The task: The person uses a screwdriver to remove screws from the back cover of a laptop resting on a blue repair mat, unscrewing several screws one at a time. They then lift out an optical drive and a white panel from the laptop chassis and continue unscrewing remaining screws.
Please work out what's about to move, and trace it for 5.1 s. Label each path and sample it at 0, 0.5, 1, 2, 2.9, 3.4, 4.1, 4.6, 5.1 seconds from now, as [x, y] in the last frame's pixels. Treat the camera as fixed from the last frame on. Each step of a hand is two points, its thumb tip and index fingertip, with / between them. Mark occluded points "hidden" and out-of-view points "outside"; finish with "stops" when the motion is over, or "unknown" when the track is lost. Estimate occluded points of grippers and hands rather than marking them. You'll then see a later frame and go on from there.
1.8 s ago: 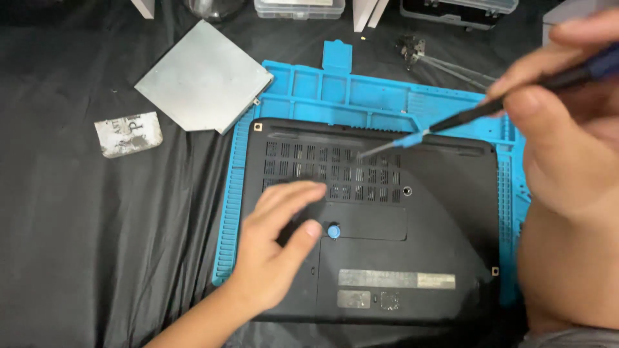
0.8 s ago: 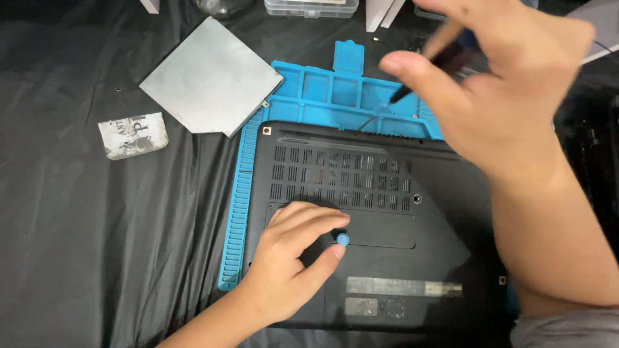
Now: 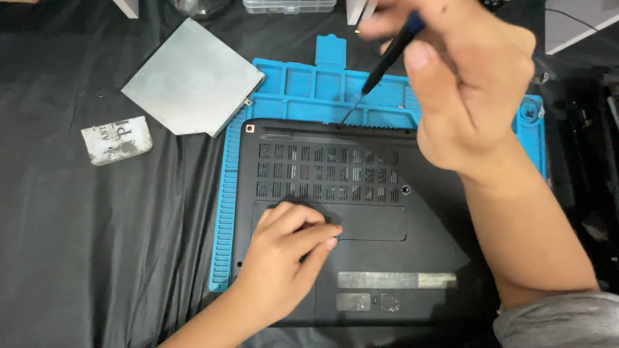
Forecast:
black precision screwdriver with blue cap: [377, 74] [377, 69] [382, 79] [370, 72] [402, 193] [329, 227] [328, 219] [327, 218] [340, 219]
small blue magnetic screw holder: [338, 238] [307, 218] [295, 209] [327, 237] [303, 203] [298, 216] stops
left hand: [329, 243]/[337, 232] [294, 218]/[305, 211] [282, 208]/[293, 201] [320, 237]/[323, 230] [291, 200]/[303, 191] [293, 204]/[303, 196] [294, 204]/[302, 195] [295, 205]/[302, 195] [304, 219]/[303, 199]
right hand: [395, 43]/outside [408, 46]/[412, 11] [384, 49]/[397, 3] [398, 28]/[386, 10] [388, 190]/[392, 160] [320, 221]/[307, 214] [325, 218]/[319, 209] [321, 213]/[311, 205] [315, 216]/[304, 204]

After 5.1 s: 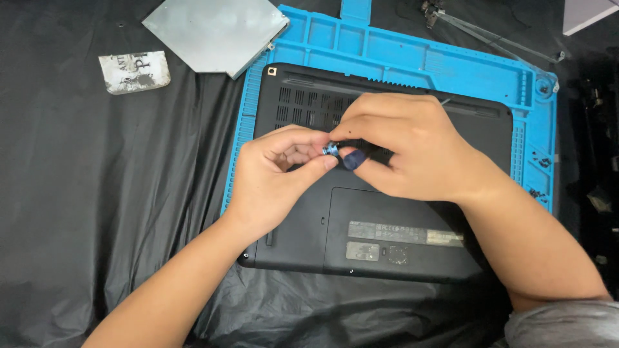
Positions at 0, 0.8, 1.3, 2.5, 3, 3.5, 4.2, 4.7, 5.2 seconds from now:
black precision screwdriver with blue cap: [372, 154] [355, 165] [361, 172] [393, 166] hidden hidden [507, 112] [511, 121] [465, 102]
small blue magnetic screw holder: [331, 149] [333, 162] [333, 162] hidden [318, 164] stops
tiny black screw: hidden hidden hidden hidden hidden [314, 160] [306, 153] [324, 171] [351, 159]
left hand: [330, 161]/[330, 140] [333, 171]/[334, 155] [335, 170]/[332, 157] [328, 179]/[325, 175] [259, 116]/[258, 125] [298, 156]/[295, 158] [296, 163]/[295, 160] [304, 172]/[300, 166] [308, 152]/[308, 142]
right hand: [347, 151]/[339, 137] [357, 172]/[350, 157] [367, 171]/[346, 158] [346, 172]/[356, 149] unknown

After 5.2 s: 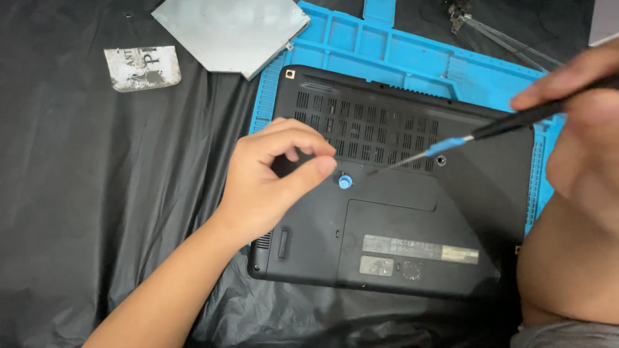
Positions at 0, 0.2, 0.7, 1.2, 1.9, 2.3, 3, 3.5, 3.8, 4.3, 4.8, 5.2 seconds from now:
black precision screwdriver with blue cap: [503, 125] [470, 127] [453, 135] [453, 152] [444, 154] [429, 154] [404, 179] [407, 186] [402, 191] [411, 191] [397, 201] [394, 183]
small blue magnetic screw holder: [345, 181] [345, 181] [345, 181] [345, 181] [345, 181] [345, 181] [346, 185] [361, 186] [358, 189] [349, 178] [348, 178] [341, 174]
tiny black screw: [370, 174] [367, 170] [359, 169] [359, 171] [364, 173] [368, 174] hidden hidden hidden hidden hidden hidden
left hand: [329, 168]/[329, 157] [343, 194]/[342, 167] [340, 213]/[341, 180] [341, 212]/[340, 185] [342, 211]/[340, 185] [339, 212]/[338, 186] [342, 188]/[337, 177] [350, 199]/[343, 175] [359, 198]/[347, 176] [348, 183]/[342, 163] [346, 183]/[342, 165] [340, 184]/[337, 167]
right hand: [604, 119]/[591, 94] [499, 116]/[537, 71] [464, 134]/[510, 73] [484, 151]/[554, 82] [469, 166]/[517, 96] [446, 138]/[484, 95] [358, 202]/[367, 160] [365, 193]/[367, 175] [365, 192]/[366, 179] [363, 181]/[367, 175] [366, 187]/[362, 178] [386, 181]/[375, 170]

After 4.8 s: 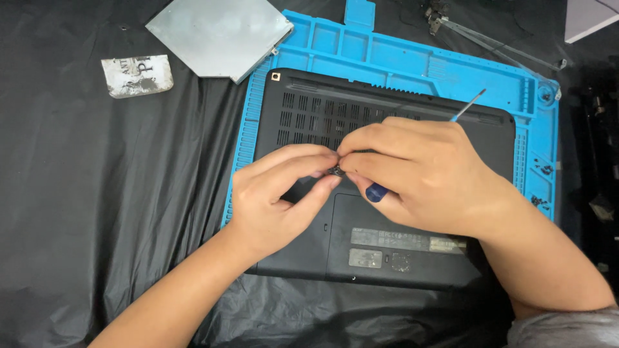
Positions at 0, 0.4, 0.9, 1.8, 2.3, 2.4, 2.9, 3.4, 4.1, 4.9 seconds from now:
black precision screwdriver with blue cap: [382, 188] [379, 173] [381, 172] [376, 180] [484, 159] [486, 159] [498, 155] [481, 138] [373, 127] [252, 159]
tiny black screw: hidden hidden hidden [326, 159] [342, 179] [345, 179] [345, 180] [340, 185] [261, 208] [205, 212]
left hand: [336, 175]/[330, 157] [330, 177]/[326, 160] [339, 181]/[338, 168] [326, 168]/[317, 158] [344, 183]/[334, 173] [345, 186]/[336, 176] [344, 187]/[336, 176] [350, 196]/[333, 181] [214, 86]/[277, 96] [205, 86]/[273, 94]
right hand: [353, 176]/[348, 167] [373, 172]/[361, 160] [354, 172]/[355, 161] [373, 190]/[359, 174] [575, 163]/[545, 130] [600, 159]/[555, 134] outside/[593, 121] [595, 134]/[563, 142] [433, 93]/[424, 60] [265, 139]/[257, 90]

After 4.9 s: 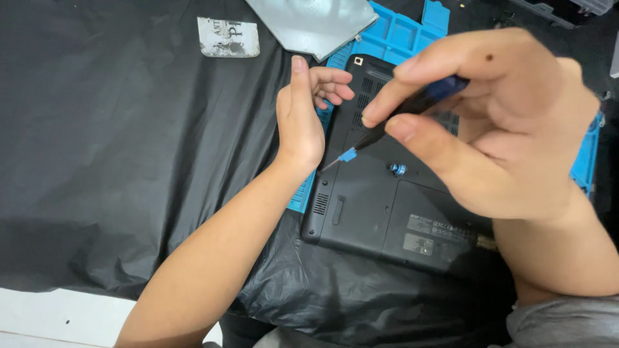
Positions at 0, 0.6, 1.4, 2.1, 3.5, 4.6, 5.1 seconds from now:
black precision screwdriver with blue cap: [382, 129] [381, 135] [373, 153] [373, 165] [388, 163] [400, 153] [465, 135]
left hand: [294, 60]/[348, 81] [299, 60]/[348, 80] [305, 58]/[349, 80] [309, 58]/[346, 78] [358, 93]/[358, 90] [378, 185]/[392, 174] [389, 151]/[415, 135]
right hand: [396, 113]/[418, 64] [386, 121]/[402, 77] [388, 140]/[389, 88] [384, 168]/[380, 121] [349, 173]/[345, 119] [393, 169]/[394, 144] [491, 129]/[508, 92]

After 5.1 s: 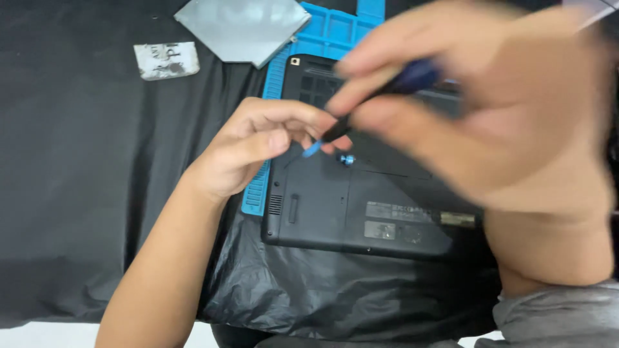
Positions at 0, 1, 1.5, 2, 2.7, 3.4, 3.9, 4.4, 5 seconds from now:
black precision screwdriver with blue cap: [348, 123] [502, 129] [511, 135] [505, 138] [503, 140] [482, 143] [504, 135] [519, 109] [509, 106]
tiny black screw: hidden hidden [387, 195] [385, 195] [382, 194] [380, 191] [406, 175] hidden hidden
left hand: [298, 148]/[332, 128] [372, 194]/[370, 168] [387, 210]/[384, 199] [384, 208]/[382, 196] [379, 200]/[377, 194] [376, 199]/[368, 197] [378, 193]/[375, 170] [356, 180]/[360, 147] [361, 181]/[361, 150]
right hand: [371, 113]/[373, 76] [539, 88]/[527, 63] outside/[587, 93] outside/[614, 94] outside/[585, 109] [539, 107]/[550, 78] [554, 111]/[566, 84] [556, 75]/[539, 81] [538, 76]/[535, 64]

